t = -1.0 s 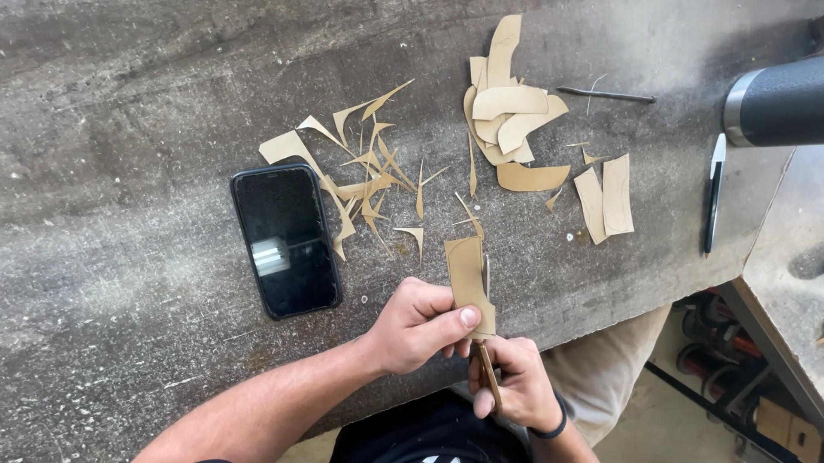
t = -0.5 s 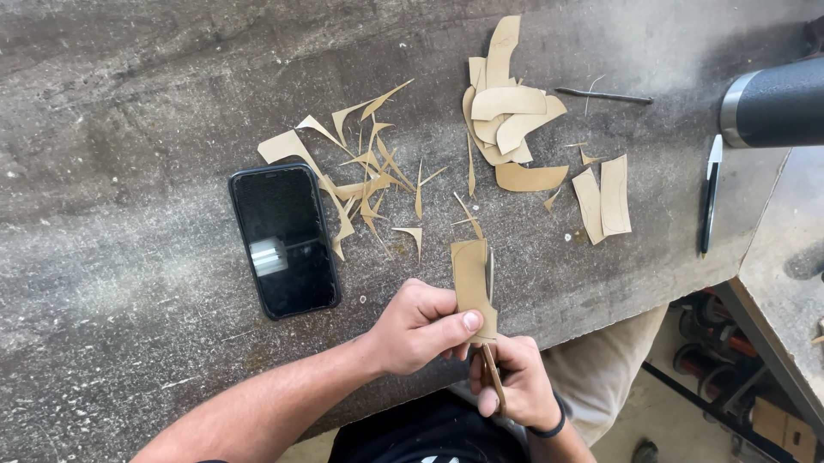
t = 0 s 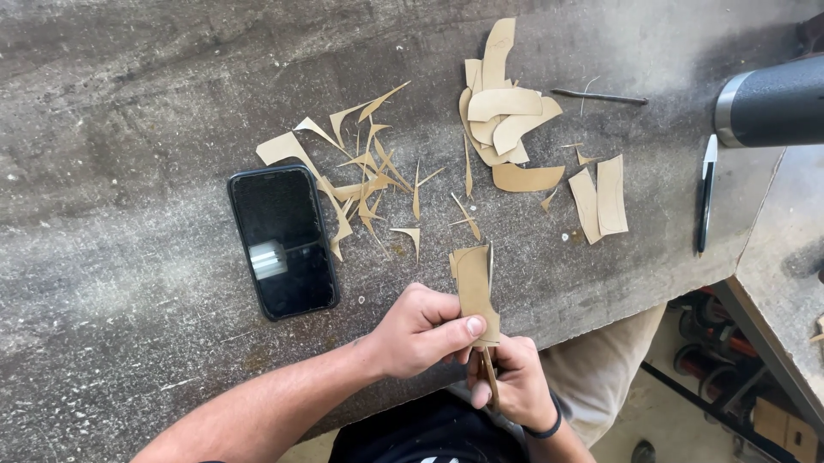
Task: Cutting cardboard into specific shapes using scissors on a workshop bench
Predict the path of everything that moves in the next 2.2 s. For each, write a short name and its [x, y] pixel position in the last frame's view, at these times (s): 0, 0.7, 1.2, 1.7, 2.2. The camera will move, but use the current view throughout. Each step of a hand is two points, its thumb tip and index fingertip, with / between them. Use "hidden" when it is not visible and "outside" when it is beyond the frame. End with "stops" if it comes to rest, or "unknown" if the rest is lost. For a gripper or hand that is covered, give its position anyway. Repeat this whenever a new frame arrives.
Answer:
large scissors with bronze handles: [488, 342] [636, 308] [603, 340] [462, 339] [461, 337]
tan cardboard strip: [476, 293] [499, 352] [457, 331] [407, 305] [407, 304]
left hand: [483, 324]/[465, 356] [472, 368]/[441, 361] [500, 352]/[494, 331] [441, 291]/[452, 300] [440, 290]/[451, 295]
right hand: [477, 402]/[468, 368] [544, 340]/[559, 331] [506, 328]/[529, 335] [452, 406]/[457, 375] [463, 412]/[454, 372]

